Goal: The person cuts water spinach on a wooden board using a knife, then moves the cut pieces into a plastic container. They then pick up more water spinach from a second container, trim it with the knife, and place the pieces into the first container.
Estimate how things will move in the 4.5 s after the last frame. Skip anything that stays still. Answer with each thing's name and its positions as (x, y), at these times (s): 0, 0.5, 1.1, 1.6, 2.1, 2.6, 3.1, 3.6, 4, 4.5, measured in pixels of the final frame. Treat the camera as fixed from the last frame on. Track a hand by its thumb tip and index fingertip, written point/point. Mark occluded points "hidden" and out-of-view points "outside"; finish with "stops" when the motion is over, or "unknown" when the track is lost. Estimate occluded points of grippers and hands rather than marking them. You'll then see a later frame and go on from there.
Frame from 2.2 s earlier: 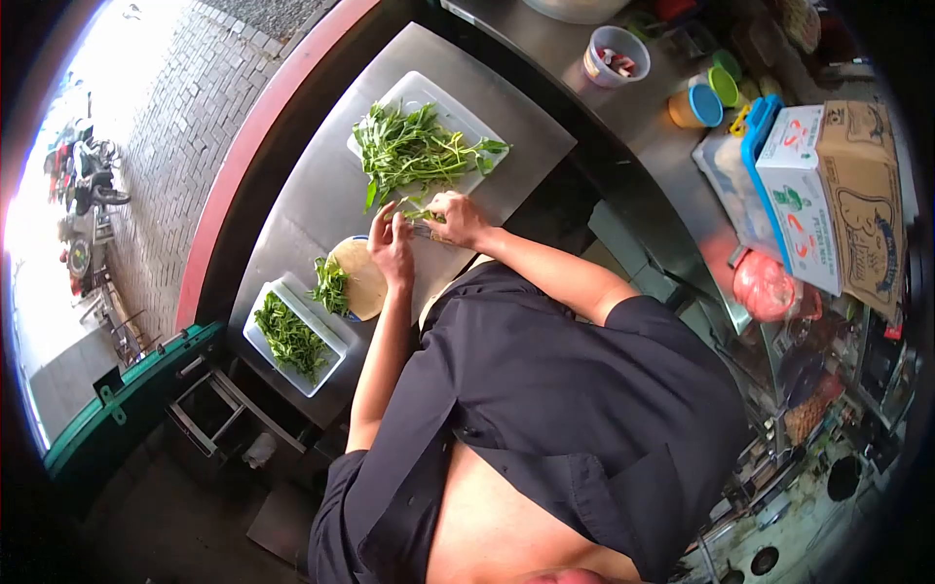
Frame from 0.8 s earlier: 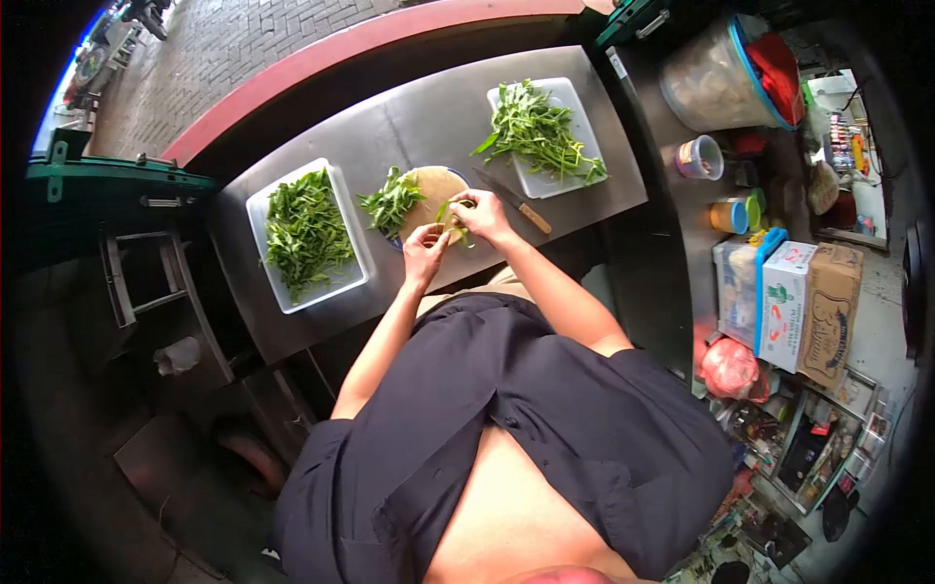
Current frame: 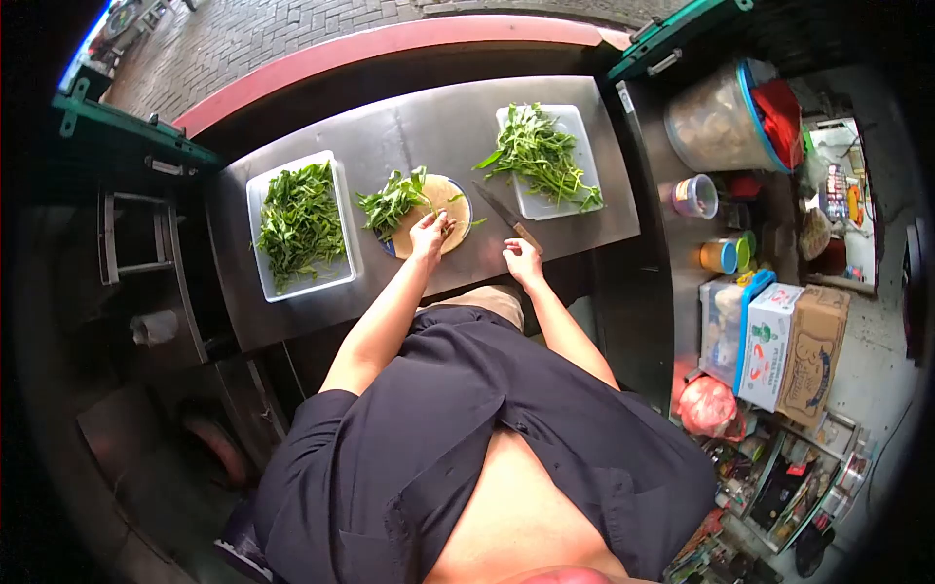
wooden-handled knife: (507, 216) (506, 214) (508, 237) (461, 255) (461, 264) (468, 263) (474, 248) (491, 246) (475, 249) (465, 257)
water spinach stalk: (443, 216) (436, 214) (436, 217) (435, 221) (432, 221) (436, 219) (439, 218) (426, 220) stops
left hand: (443, 213)/(444, 210) (444, 231)/(427, 223) (435, 269)/(438, 241) (428, 272)/(436, 240) (419, 270)/(437, 241) (422, 267)/(438, 240) (443, 236)/(433, 234) (441, 235)/(434, 234) (438, 242)/(433, 243) (433, 251)/(428, 234)
right hand: (504, 250)/(507, 242) (519, 249)/(528, 226) (517, 253)/(518, 245) (485, 281)/(486, 276) (480, 293)/(483, 289) (494, 296)/(493, 290) (496, 278)/(499, 271) (516, 272)/(517, 266) (504, 270)/(503, 264) (492, 279)/(495, 275)

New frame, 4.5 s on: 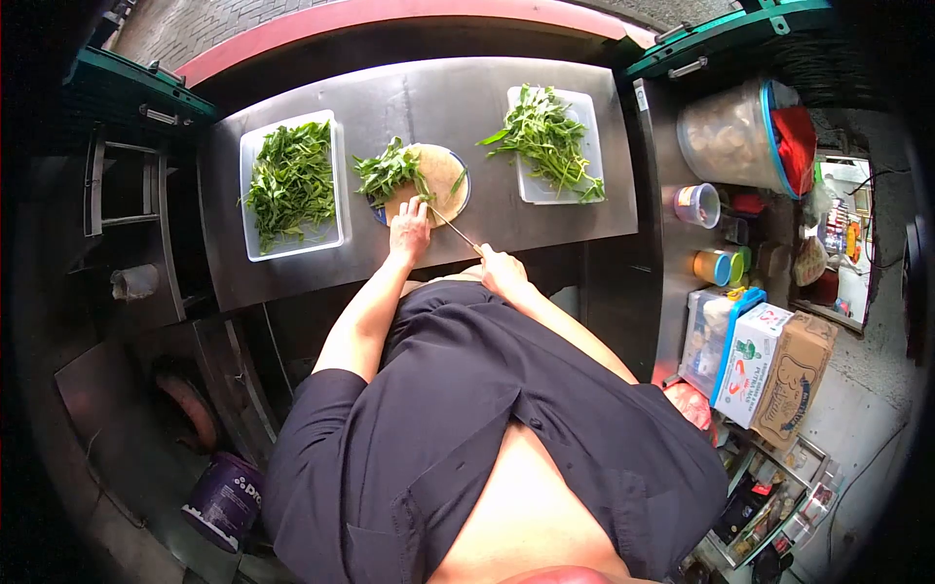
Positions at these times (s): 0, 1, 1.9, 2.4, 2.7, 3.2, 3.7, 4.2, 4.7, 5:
wooden-handled knife: (459, 234) (461, 223) (451, 227) (462, 220) (460, 221) (459, 216) (446, 236) stops
right hand: (483, 260)/(487, 255) (483, 258)/(485, 252) (472, 258)/(475, 252) (481, 256)/(484, 249) (477, 253)/(481, 245) (477, 253)/(480, 245) (467, 264)/(469, 260) (461, 270)/(464, 266) (464, 277)/(466, 271) (467, 276)/(466, 271)

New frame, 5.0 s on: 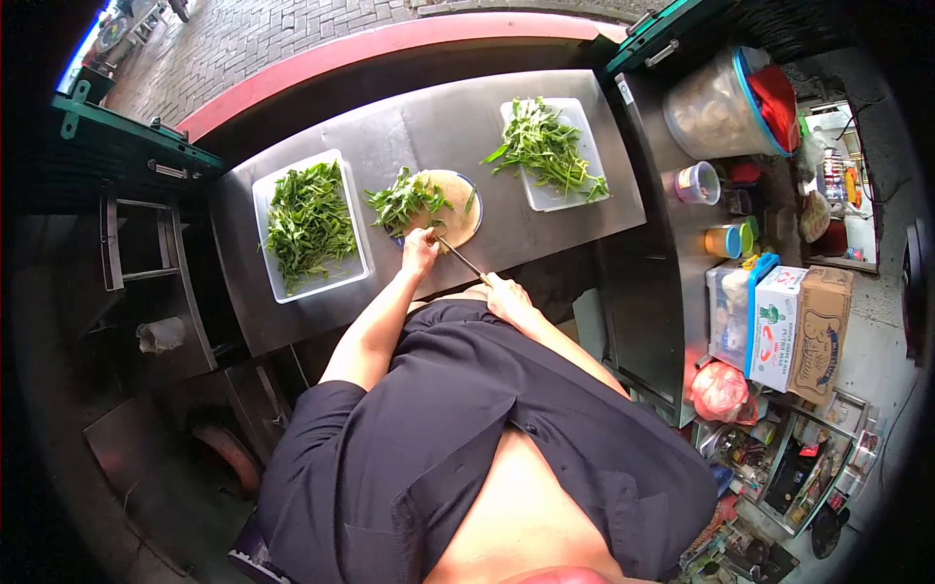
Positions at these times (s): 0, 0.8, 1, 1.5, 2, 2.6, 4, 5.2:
wooden-handled knife: (465, 260) (465, 246) (469, 240) (476, 237) (481, 233) (462, 249) stops
right hand: (492, 289)/(491, 284) (483, 277)/(486, 271) (483, 273)/(486, 265) (493, 269)/(496, 261) (497, 260)/(498, 251) (484, 270)/(487, 264) stops

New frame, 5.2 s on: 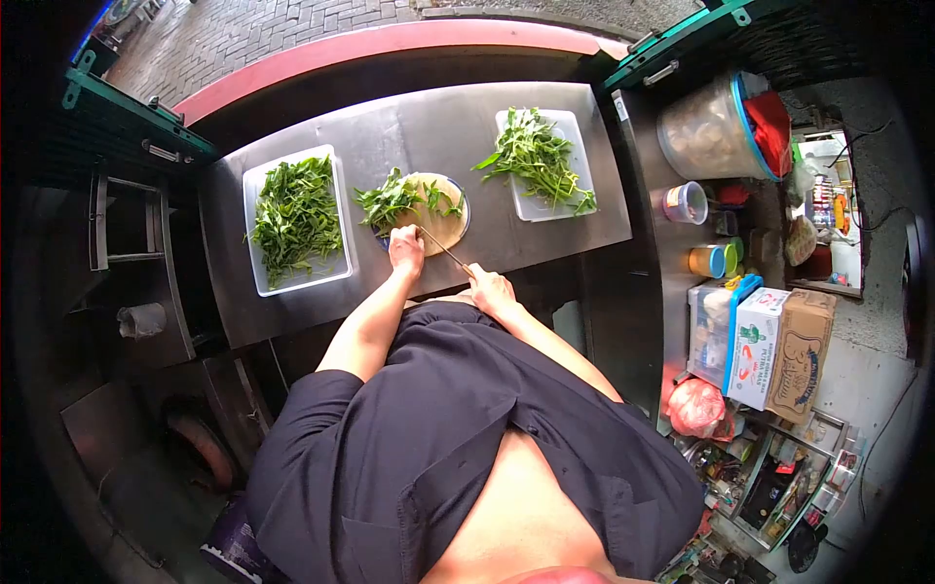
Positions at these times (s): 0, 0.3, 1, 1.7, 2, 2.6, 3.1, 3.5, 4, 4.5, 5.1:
wooden-handled knife: (450, 254) (452, 255) (450, 255) (444, 257) (449, 260) (456, 241) (456, 241) (463, 244) (467, 248) (471, 239) (462, 242)
left hand: (421, 237)/(417, 234) (421, 242)/(416, 240) (421, 236)/(417, 237) (419, 236)/(415, 238) (419, 236)/(415, 237) (420, 236)/(416, 238) (425, 233)/(420, 235) (421, 231)/(418, 231) (439, 254)/(429, 242) (422, 253)/(422, 227) (414, 250)/(424, 223)
right hand: (470, 279)/(472, 271) (472, 280)/(475, 272) (469, 280)/(471, 271) (462, 283)/(466, 279) (471, 287)/(473, 283) (468, 272)/(472, 264) (472, 274)/(473, 268) (483, 275)/(483, 269) (489, 270)/(488, 266) (490, 263)/(491, 257) (482, 266)/(486, 261)

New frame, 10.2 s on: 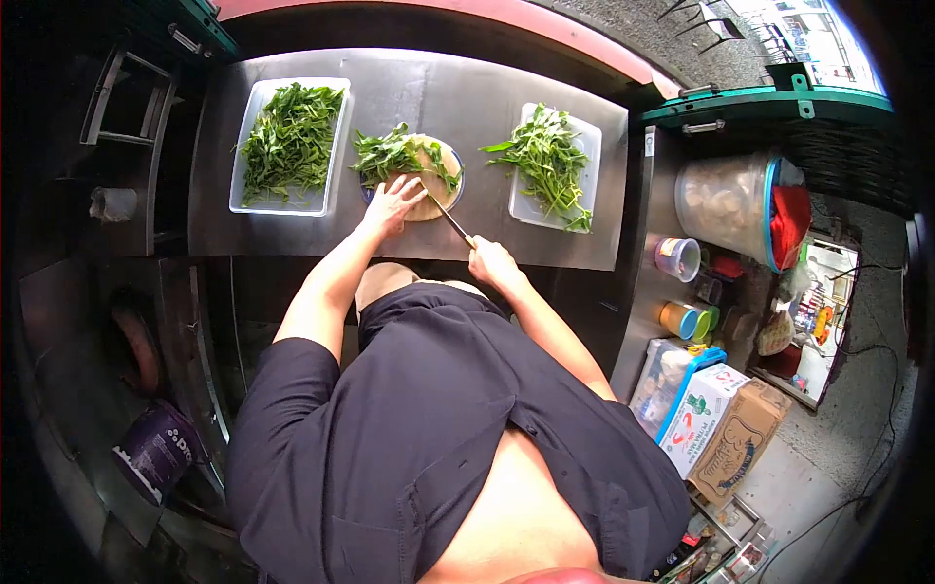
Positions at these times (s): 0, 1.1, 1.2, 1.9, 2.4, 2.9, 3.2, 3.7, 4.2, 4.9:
left hand: (394, 219)/(425, 190) (395, 220)/(427, 192) (395, 221)/(427, 192) (394, 219)/(427, 193) (394, 221)/(427, 194) (393, 222)/(428, 194) (393, 221)/(427, 193) (394, 221)/(427, 194) (415, 205)/(421, 199) (415, 202)/(412, 200)
right hand: (473, 250)/(477, 250) (472, 255)/(477, 254) (472, 255)/(477, 254) (474, 254)/(480, 252) (477, 250)/(480, 249) (482, 253)/(484, 253) (481, 255)/(485, 254) (484, 263)/(487, 260) (486, 266)/(489, 261) (458, 260)/(460, 254)

